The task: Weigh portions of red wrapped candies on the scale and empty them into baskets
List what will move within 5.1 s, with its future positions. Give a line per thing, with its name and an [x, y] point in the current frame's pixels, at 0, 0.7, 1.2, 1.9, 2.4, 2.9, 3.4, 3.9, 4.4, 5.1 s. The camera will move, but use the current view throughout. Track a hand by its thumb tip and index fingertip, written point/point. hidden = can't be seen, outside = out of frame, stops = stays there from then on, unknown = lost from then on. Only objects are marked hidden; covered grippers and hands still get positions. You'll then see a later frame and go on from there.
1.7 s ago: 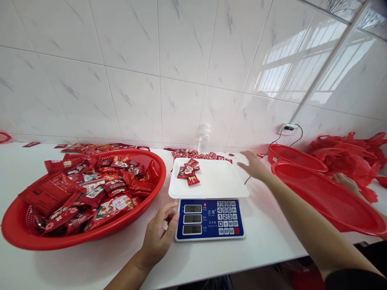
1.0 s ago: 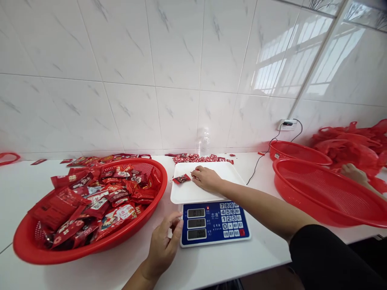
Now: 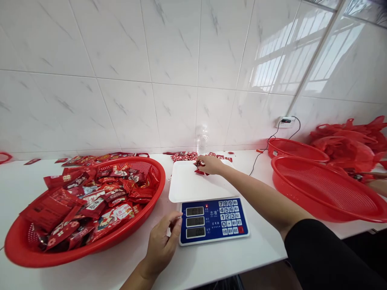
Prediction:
bunch of small red wrapped candies: [200, 167] [217, 165] hidden hidden hidden hidden hidden hidden hidden hidden
flat square red packet with gold print: hidden hidden hidden hidden hidden hidden [118, 171] [167, 164] [202, 184] [202, 184]
left hand: [179, 223]/[181, 217] [181, 223]/[185, 219] [183, 227]/[188, 224] [142, 208]/[145, 194] [142, 177]/[139, 181] [131, 199]/[135, 192] [113, 179]/[123, 171] [165, 167]/[167, 156] [126, 190]/[123, 187] [131, 196]/[137, 174]
right hand: [199, 168]/[196, 164] [217, 168]/[213, 162] unknown

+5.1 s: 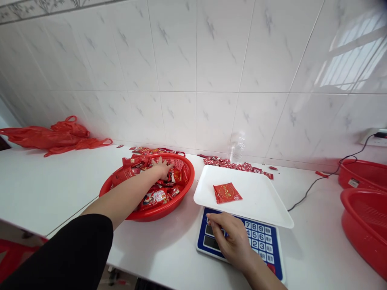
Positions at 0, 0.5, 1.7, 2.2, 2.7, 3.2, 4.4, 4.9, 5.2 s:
dark red candy packet with white lettering: hidden hidden hidden [211, 180] [218, 190] [214, 192] stops
left hand: [167, 182]/[174, 166] [166, 169]/[172, 164] [214, 179]/[222, 168] [213, 178]/[226, 165] [220, 180]/[224, 175] [223, 192]/[227, 176] [171, 173]/[169, 165] unknown
right hand: [214, 224]/[207, 218] [216, 224]/[207, 218] [217, 219]/[209, 213] [218, 219]/[210, 215] [217, 219]/[209, 214] [219, 222]/[210, 215] [274, 201]/[267, 192] [266, 203]/[263, 195] [263, 202]/[261, 195]

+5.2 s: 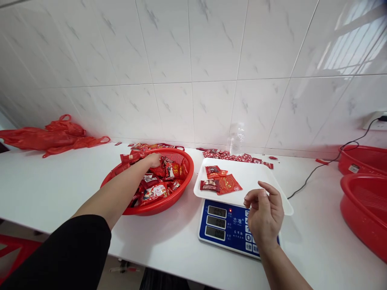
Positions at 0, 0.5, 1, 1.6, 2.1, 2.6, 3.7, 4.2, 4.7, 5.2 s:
tiny red and white candy: hidden hidden [190, 155] [207, 174] [205, 177] stops
left hand: [162, 165]/[163, 160] [164, 166]/[163, 161] [192, 157]/[194, 156] [209, 175]/[216, 164] [193, 214]/[194, 203] [181, 215]/[189, 208] [160, 173]/[161, 165] [159, 165]/[159, 165] [162, 161]/[159, 162] [161, 156]/[160, 155]
right hand: [262, 192]/[259, 185] [258, 192]/[254, 184] [258, 191]/[254, 184] [262, 191]/[258, 184] [259, 193]/[254, 185] [251, 197]/[248, 189] [243, 205]/[240, 194] [239, 204]/[236, 194] [237, 205]/[233, 196] [236, 204]/[232, 195]

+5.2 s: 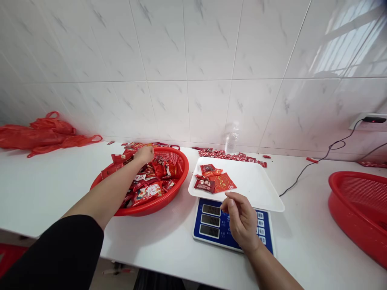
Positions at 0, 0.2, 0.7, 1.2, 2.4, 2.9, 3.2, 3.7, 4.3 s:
flat square red packet with gold print: [223, 183] [223, 183] [223, 183] [223, 183] [220, 181] [228, 181] [306, 174] hidden hidden
small orange-red wrapped candy: [151, 149] [166, 149] [209, 173] [209, 171] [209, 171] [209, 171] [209, 171] [209, 171] [214, 171]
left hand: [155, 156]/[154, 155] [167, 147]/[166, 149] [207, 167]/[207, 166] [193, 183]/[197, 177] [185, 205]/[190, 201] [187, 205]/[191, 203] [186, 206]/[191, 203] [186, 205]/[191, 203] [188, 206]/[192, 207]
right hand: [229, 203]/[226, 195] [231, 204]/[228, 196] [233, 204]/[230, 196] [247, 201]/[243, 193] [222, 180]/[221, 167] [236, 180]/[233, 169] [309, 170]/[304, 159] [240, 172]/[240, 161] [215, 174]/[208, 167]

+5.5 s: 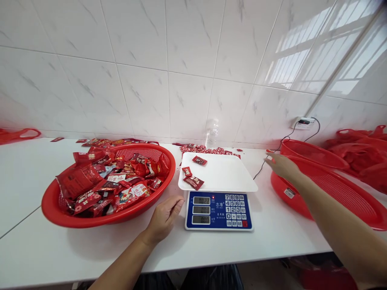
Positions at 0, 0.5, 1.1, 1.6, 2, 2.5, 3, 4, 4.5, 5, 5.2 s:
small red wrapped candy: [200, 160] [203, 163] [208, 167] [292, 173] hidden hidden hidden hidden hidden hidden hidden
dark red candy packet with white lettering: [194, 182] [194, 182] [211, 168] [293, 175] hidden hidden hidden hidden hidden hidden hidden
red basket full of wrapped candies: [110, 184] [110, 184] [110, 184] [110, 184] [110, 184] [110, 184] hidden [123, 182] stops
puffy red candy packet: hidden hidden hidden hidden hidden hidden hidden [151, 170] [171, 172] [200, 174] [200, 174]
left hand: [182, 202]/[185, 205] [182, 202]/[184, 205] [181, 203]/[183, 207] [182, 206]/[185, 212] [177, 207]/[181, 203] [152, 206]/[151, 193] unknown
right hand: [265, 159]/[264, 157] [183, 175]/[184, 165] [210, 167]/[207, 168] [290, 165]/[290, 165] unknown

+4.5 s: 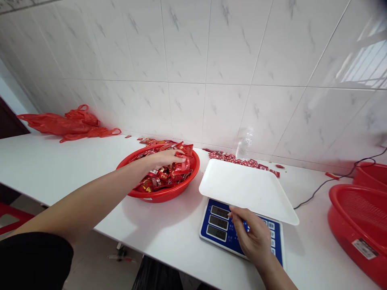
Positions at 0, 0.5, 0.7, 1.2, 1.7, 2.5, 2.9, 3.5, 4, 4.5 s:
puffy red candy packet: [195, 172] [220, 180] stops
small shiny red candy: hidden hidden hidden hidden hidden hidden [183, 170] [182, 173] [203, 162] [216, 168]

